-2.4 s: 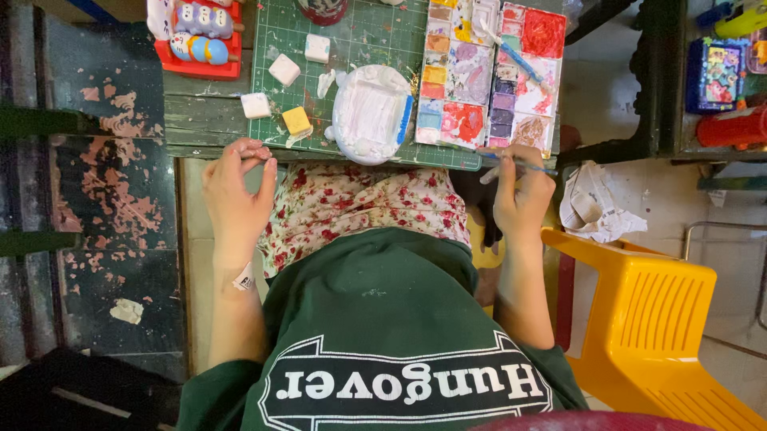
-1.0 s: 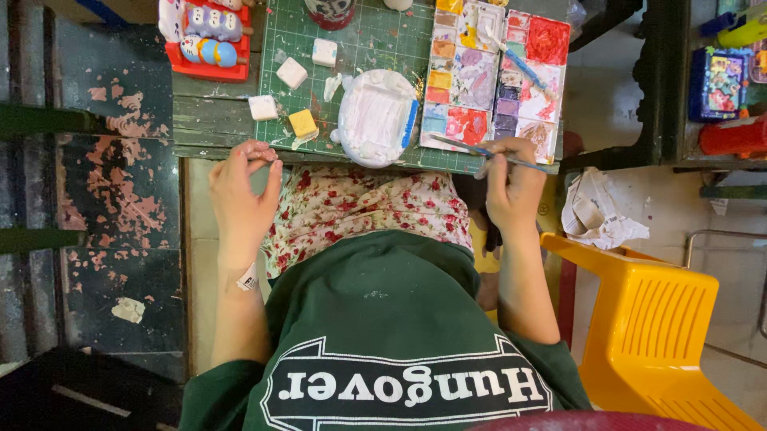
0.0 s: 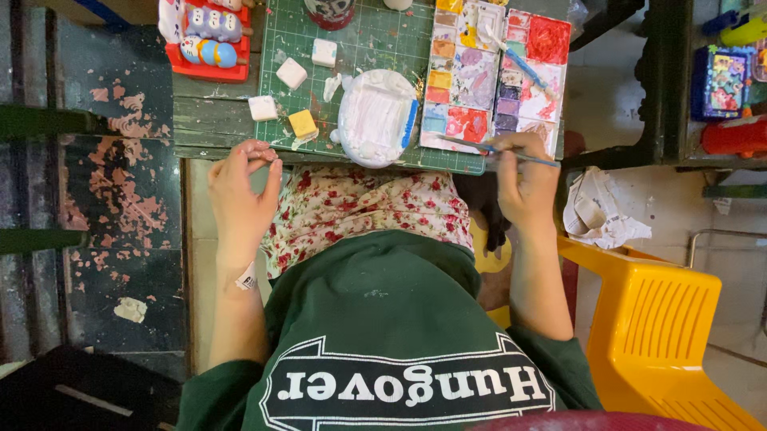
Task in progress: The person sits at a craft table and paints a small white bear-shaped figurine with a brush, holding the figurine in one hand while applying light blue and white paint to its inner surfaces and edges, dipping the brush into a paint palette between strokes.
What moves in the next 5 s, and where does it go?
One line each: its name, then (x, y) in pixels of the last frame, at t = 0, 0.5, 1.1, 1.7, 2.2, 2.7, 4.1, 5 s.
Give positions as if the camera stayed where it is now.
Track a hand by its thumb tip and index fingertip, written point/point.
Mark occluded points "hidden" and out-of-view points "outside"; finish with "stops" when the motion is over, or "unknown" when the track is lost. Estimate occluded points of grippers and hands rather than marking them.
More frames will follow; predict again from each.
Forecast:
thin blue-handled paintbrush: (499, 151) (486, 137) (513, 127) (508, 135) (495, 141) (509, 146) (493, 155) (496, 153)
right hand: (508, 149)/(501, 144) (494, 134)/(488, 130) (523, 117)/(517, 118) (526, 123)/(518, 126) (514, 133)/(511, 133) (525, 143)/(521, 139) (501, 157)/(503, 153) (505, 156)/(507, 151)

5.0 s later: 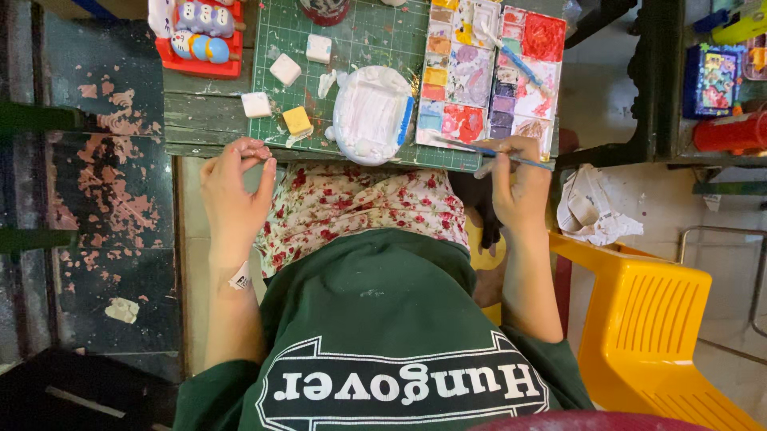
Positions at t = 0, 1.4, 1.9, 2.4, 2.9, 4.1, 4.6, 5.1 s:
thin blue-handled paintbrush: (491, 152) (520, 136) (441, 88) (406, 98) (397, 95) (402, 98) (416, 116) (438, 125)
clear plastic spray bottle: hidden hidden outside (534, 37) (446, 155) (542, 107) (536, 51) outside
left hand: (271, 162)/(258, 148) (384, 145)/(387, 121) (438, 118)/(432, 107) (415, 119)/(407, 116) (409, 117)/(403, 112) (412, 120)/(407, 113) (421, 128)/(414, 121) (433, 133)/(440, 99)
right hand: (500, 155)/(502, 150) (531, 129)/(529, 127) unknown

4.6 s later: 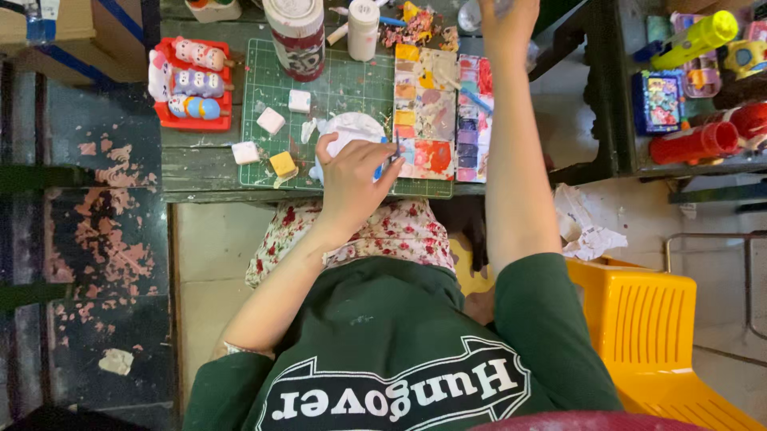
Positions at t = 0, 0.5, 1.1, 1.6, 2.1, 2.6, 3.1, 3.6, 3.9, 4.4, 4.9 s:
white bear-shaped figurine with blue strip: (351, 136) (351, 136) (351, 136) (351, 136) (351, 136) (351, 136) (342, 150) (341, 150) (339, 179) (331, 203) (335, 206)
thin blue-handled paintbrush: (394, 150) (414, 156) (469, 180) (473, 184) (472, 185) (473, 180) (478, 186) (486, 187) (482, 210) (467, 221) (468, 216)
clear plastic spray bottle: (489, 91) (465, 23) stops
left hand: (399, 160)/(392, 155) (411, 164)/(413, 134) (312, 185)/(302, 169) (320, 211)/(306, 199) (335, 206)/(343, 198) (346, 200)/(353, 202) (346, 187)/(335, 168) (350, 162)/(338, 155) (319, 200)/(327, 175) (315, 212)/(331, 190) (318, 209)/(338, 189)

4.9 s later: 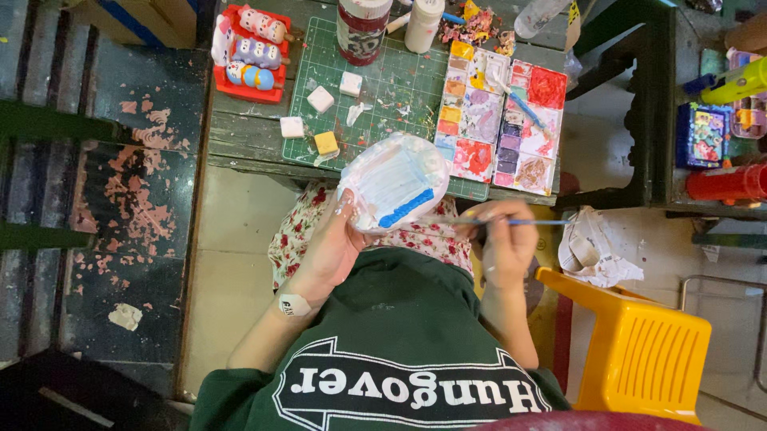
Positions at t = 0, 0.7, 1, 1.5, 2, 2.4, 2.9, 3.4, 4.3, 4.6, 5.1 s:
thin blue-handled paintbrush: (494, 221) (526, 213) (519, 211) (510, 218) (503, 226) (496, 235) (528, 225) (515, 228) (503, 231) (468, 246) (490, 236)
left hand: (346, 194)/(367, 177) (343, 193)/(367, 181) (341, 193)/(369, 181) (342, 194)/(368, 183) (344, 194)/(370, 185) (342, 195)/(367, 183) (342, 193)/(366, 180) (345, 190)/(375, 183) (333, 186)/(375, 177) (333, 183)/(377, 176) (326, 181)/(375, 173)
right hand: (499, 217)/(491, 216) (536, 208)/(526, 207) (513, 209)/(504, 208) (510, 214)/(502, 214) (506, 221)/(497, 221) (510, 228)/(501, 228) (537, 221)/(528, 220) (520, 221)/(510, 222) (510, 229)/(501, 227) (471, 243)/(467, 242) (504, 230)/(497, 228)

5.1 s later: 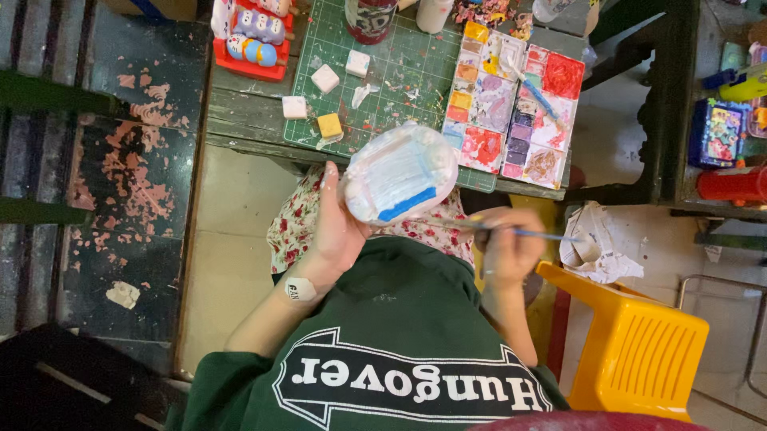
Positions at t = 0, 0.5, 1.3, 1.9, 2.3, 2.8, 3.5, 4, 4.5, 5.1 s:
white bear-shaped figurine with blue strip: (399, 174) (394, 187) (393, 195) (389, 210) (389, 217) (387, 201) (379, 199) (377, 197) (377, 193) (381, 192)
thin blue-handled paintbrush: (494, 229) (537, 213) (533, 210) (520, 184) (524, 181) (504, 245) (504, 271) (509, 270) (511, 273) (516, 248)
left hand: (328, 166)/(378, 160) (312, 163)/(376, 160) (313, 161)/(379, 163) (307, 160)/(383, 170) (306, 161)/(385, 172) (302, 157)/(376, 162) (294, 156)/(373, 160) stops
right hand: (508, 223)/(501, 221) (548, 208)/(536, 207) (536, 208)/(524, 209) (538, 177)/(525, 181) (538, 175)/(525, 180) (503, 243)/(502, 235) (501, 262)/(497, 259) (499, 261)/(496, 257) (511, 270)/(501, 264) (519, 245)/(505, 240)

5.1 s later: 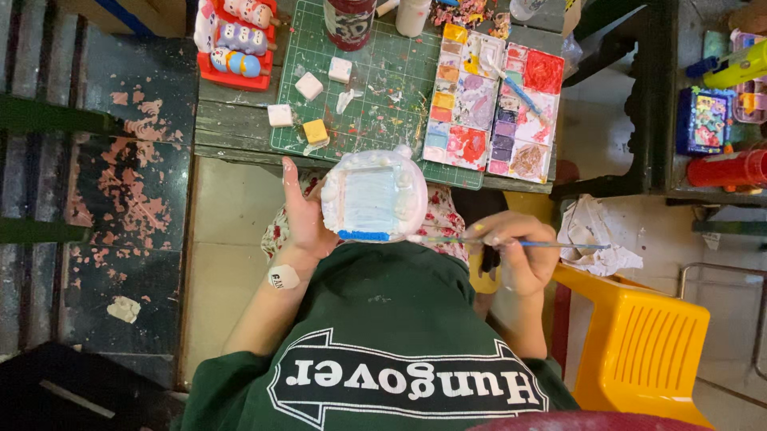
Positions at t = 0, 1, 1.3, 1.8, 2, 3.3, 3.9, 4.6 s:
white bear-shaped figurine with blue strip: (374, 195) (378, 188) (377, 186) (378, 183) (377, 180) (379, 170) (377, 167) (377, 174)
thin blue-handled paintbrush: (508, 243) (515, 246) (504, 254) (501, 259) (510, 254) (459, 255) (482, 235) (493, 232)
right hand: (510, 240)/(497, 236) (515, 245)/(501, 240) (499, 249)/(491, 246) (493, 251)/(488, 247) (502, 249)/(497, 244) (454, 250)/(450, 247) (474, 226)/(467, 228) (499, 227)/(488, 226)

